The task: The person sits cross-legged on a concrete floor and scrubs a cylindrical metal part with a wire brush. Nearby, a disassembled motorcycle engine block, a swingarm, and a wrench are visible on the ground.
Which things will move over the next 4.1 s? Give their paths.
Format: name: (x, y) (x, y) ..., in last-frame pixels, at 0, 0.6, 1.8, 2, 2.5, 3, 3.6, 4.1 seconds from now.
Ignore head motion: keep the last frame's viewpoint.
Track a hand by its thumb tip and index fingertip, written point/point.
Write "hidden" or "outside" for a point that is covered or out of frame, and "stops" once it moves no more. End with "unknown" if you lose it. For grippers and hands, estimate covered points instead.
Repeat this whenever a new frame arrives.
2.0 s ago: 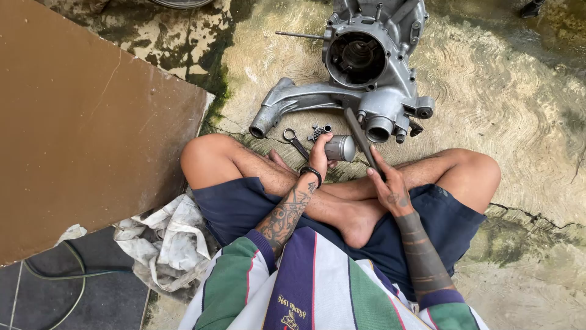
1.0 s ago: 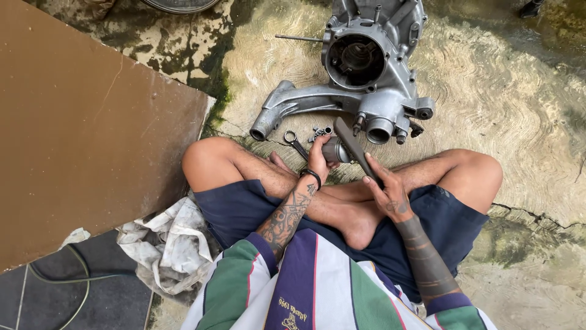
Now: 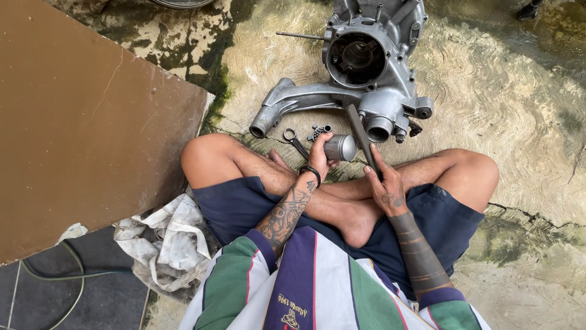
silver cylindrical piston: (340, 148) (339, 146) (340, 156) (341, 158) (343, 154) (349, 155) (351, 158) (350, 162)
long flat metal file: (363, 139) (362, 139) (370, 153) (378, 156) (376, 164) (375, 167) (371, 169) (373, 177)
left hand: (331, 133)/(336, 139) (330, 131)/(337, 138) (336, 137)/(344, 142) (341, 140)/(355, 142) (343, 141)/(355, 142) (344, 140)/(355, 142) (352, 142)/(360, 146) (350, 142)/(357, 151)
right hand: (367, 168)/(371, 144) (367, 168)/(370, 143) (378, 170)/(381, 147) (391, 165)/(389, 145) (386, 168)/(380, 149) (380, 177)/(381, 159) (379, 157)/(388, 161) (386, 156)/(390, 169)

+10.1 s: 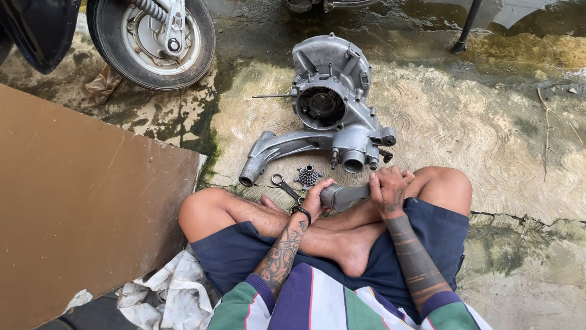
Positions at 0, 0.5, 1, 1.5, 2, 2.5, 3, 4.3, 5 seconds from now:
long flat metal file: (361, 192) (357, 193) (352, 200) (360, 190) (354, 195) (351, 202) (359, 194) (353, 201) (364, 189)
right hand: (371, 173)/(375, 185) (366, 173)/(370, 187) (359, 179)/(365, 191) (371, 171)/(375, 185) (363, 176)/(368, 189) (357, 181)/(366, 192) (368, 173)/(372, 187) (361, 181)/(366, 192) (375, 171)/(377, 184)

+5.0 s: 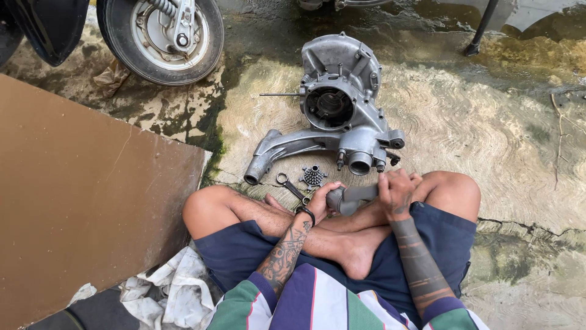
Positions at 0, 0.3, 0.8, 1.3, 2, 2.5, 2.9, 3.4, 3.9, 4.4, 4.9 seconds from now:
long flat metal file: (370, 192) (369, 192) (354, 205) (368, 188) (359, 199) (369, 190) (363, 195) (370, 190) (355, 204) (366, 190) (370, 192)
right hand: (382, 174)/(384, 188) (378, 174)/(382, 189) (359, 185)/(369, 197) (378, 170)/(382, 184) (368, 176)/(375, 190) (381, 172)/(385, 187) (374, 175)/(378, 190) (384, 171)/(385, 187) (360, 185)/(370, 198) (377, 171)/(380, 187) (382, 174)/(383, 188)

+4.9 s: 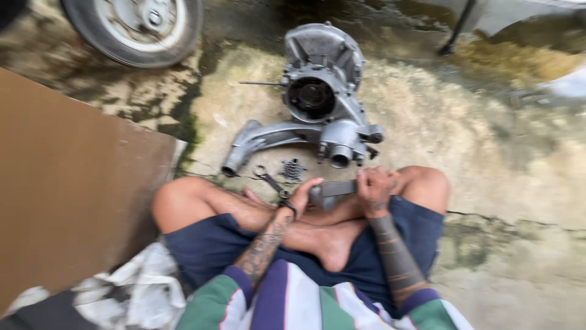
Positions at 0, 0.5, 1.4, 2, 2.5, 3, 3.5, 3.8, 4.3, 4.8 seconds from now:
silver cylindrical piston: (320, 197) (291, 200) (312, 191) stops
long flat metal file: (349, 187) (310, 210) (331, 199) (332, 198) (330, 200) (343, 192) (346, 190) (344, 187) (332, 200) (336, 197)
left hand: (324, 180)/(325, 181) (300, 189)/(298, 192) (311, 176)/(311, 182) (311, 176)/(314, 179) (312, 178)/(316, 182) stops
right hand: (361, 169)/(361, 183) (324, 193)/(321, 212) (336, 179)/(344, 194) (338, 179)/(346, 192) (335, 178)/(344, 193) (352, 173)/(356, 188) (356, 172)/(358, 186) (356, 171)/(358, 186) (338, 181)/(345, 194) (345, 177)/(347, 193)

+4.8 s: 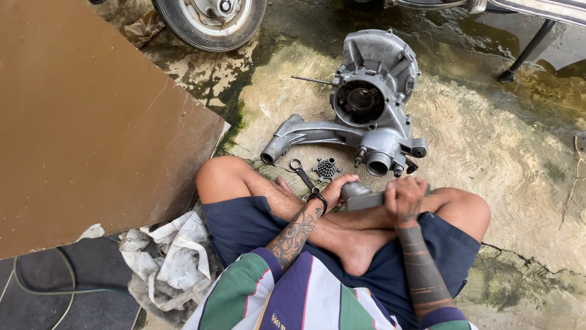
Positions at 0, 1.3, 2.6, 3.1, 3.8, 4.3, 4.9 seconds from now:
silver cylindrical piston: (354, 192) (355, 192) (363, 203) (357, 189) (351, 189) stops

